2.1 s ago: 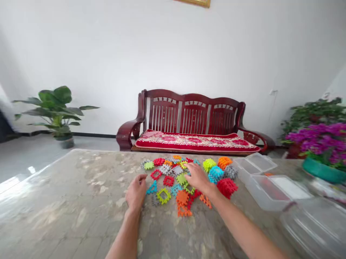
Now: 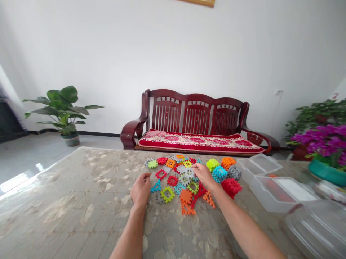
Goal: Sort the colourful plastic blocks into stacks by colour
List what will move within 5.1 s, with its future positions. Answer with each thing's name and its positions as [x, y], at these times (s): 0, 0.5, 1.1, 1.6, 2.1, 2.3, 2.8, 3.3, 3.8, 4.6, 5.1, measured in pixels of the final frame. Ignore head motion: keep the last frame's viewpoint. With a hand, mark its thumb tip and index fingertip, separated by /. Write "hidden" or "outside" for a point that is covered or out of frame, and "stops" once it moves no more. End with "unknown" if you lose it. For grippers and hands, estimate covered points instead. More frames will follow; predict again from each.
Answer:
grey square block: [189, 173] [184, 177] [187, 178] [196, 172] [225, 169] [235, 168] [234, 168] [235, 169] [235, 170] [235, 170] hidden
grey square block: [184, 180] [184, 180] [184, 180] [184, 180] [184, 180] [184, 180] [184, 180] [184, 180] [183, 179] [183, 177] [221, 158]
right hand: [194, 170]/[190, 168] [189, 175]/[186, 171] [189, 184]/[189, 173] [194, 176]/[194, 166] unknown

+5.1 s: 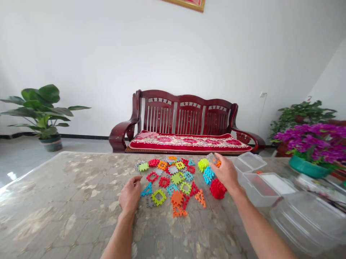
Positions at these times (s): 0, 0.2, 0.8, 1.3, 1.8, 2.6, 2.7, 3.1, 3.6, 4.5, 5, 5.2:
grey square block: [211, 158] [228, 163] [227, 166] [226, 168] stops
solid green square block: [143, 167] [143, 167] [143, 167] [143, 167] [143, 167] [143, 167] [143, 167] [145, 166] [147, 185] stops
orange window square block: [163, 165] [163, 165] [163, 165] [163, 165] [163, 165] [163, 165] [163, 165] [163, 165] [163, 165] [159, 169] [156, 172] [156, 172]
left hand: [137, 181]/[140, 178] [138, 182]/[140, 178] [137, 182]/[140, 178] [137, 182]/[141, 178] [139, 183]/[142, 179] [146, 179]/[149, 177] [143, 175]/[143, 172] [146, 167]/[144, 161] [160, 158]/[160, 154] [188, 160]/[187, 156] [189, 173]/[191, 166] [185, 176]/[187, 170]
right hand: [211, 163]/[214, 154] [227, 165]/[231, 158] [228, 167]/[231, 161] [197, 188]/[192, 180] [190, 194]/[187, 186] [191, 190]/[187, 185] [190, 189]/[187, 184] [190, 188]/[185, 184] [190, 188]/[185, 186] [190, 188]/[185, 188] stops

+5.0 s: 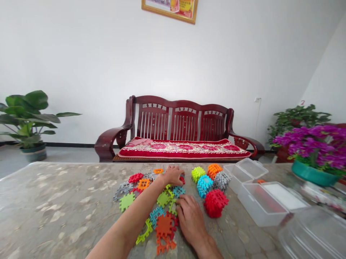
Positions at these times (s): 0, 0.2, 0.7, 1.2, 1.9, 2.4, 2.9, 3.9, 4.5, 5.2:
blue square block: [179, 191] [179, 191] [179, 191] [179, 191] [179, 191] [179, 191] [173, 202] [199, 181] [205, 182] [204, 184]
left hand: [182, 185]/[184, 176] [177, 188]/[179, 181] [149, 169]/[149, 173] [134, 181]/[133, 176] [116, 196]/[117, 188] [122, 198]/[123, 190] [122, 197]/[125, 191] stops
right hand: [180, 206]/[174, 204] [181, 206]/[175, 206] [184, 205]/[178, 199] [184, 203]/[180, 196] [186, 202]/[181, 197] [183, 205]/[178, 199] [176, 200]/[181, 194] [200, 184]/[200, 169] [209, 180]/[208, 170] [169, 206]/[167, 200]

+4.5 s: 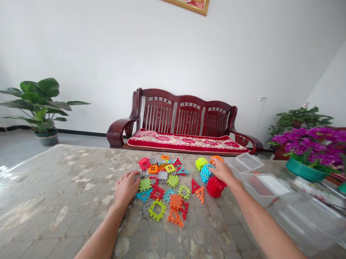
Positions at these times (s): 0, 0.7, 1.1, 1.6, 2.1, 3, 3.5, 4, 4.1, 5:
blue square block: [169, 196] [169, 196] [169, 196] [177, 182] [177, 179] [211, 161] [209, 168] stops
solid orange square block: [176, 201] [176, 201] [176, 201] [176, 201] [176, 201] [176, 201] [176, 201] [176, 201] [181, 186] [184, 183]
right hand: [211, 168]/[210, 160] [177, 186]/[175, 182] [169, 201]/[170, 192] [180, 177]/[178, 185] [174, 183]/[177, 178] [210, 165]/[211, 161] [211, 168]/[212, 164] [186, 190]/[185, 180] [181, 191]/[182, 180] [187, 190]/[184, 177]

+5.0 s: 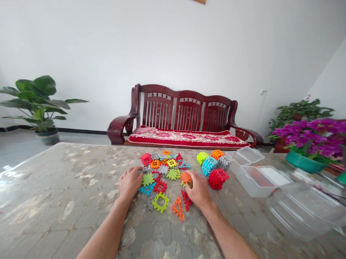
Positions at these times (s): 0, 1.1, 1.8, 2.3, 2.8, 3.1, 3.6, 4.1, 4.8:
solid green square block: [173, 174] [174, 174] [177, 171] [204, 149] [201, 156] stops
lime window square block: [171, 163] [171, 163] [171, 163] [171, 163] [171, 163] [171, 163] [170, 162] [171, 163] [205, 148]
right hand: [189, 183]/[186, 171] [177, 182]/[175, 172] [180, 177]/[177, 165] [203, 151]/[209, 144] [205, 153]/[210, 148] [191, 157]/[190, 154] [169, 164]/[174, 162] [171, 166]/[173, 162] [205, 151]/[208, 147]

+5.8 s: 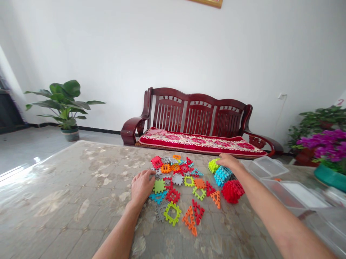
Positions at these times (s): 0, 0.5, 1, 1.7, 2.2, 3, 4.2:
green square frame block: [200, 193] [200, 193] [200, 193] [200, 193] [200, 193] [201, 186] [199, 182]
right hand: [218, 163]/[219, 158] [216, 159]/[218, 156] [205, 164]/[202, 159] [188, 186]/[186, 179] [193, 180]/[189, 179] [207, 194]/[199, 186] [202, 188]/[198, 180]

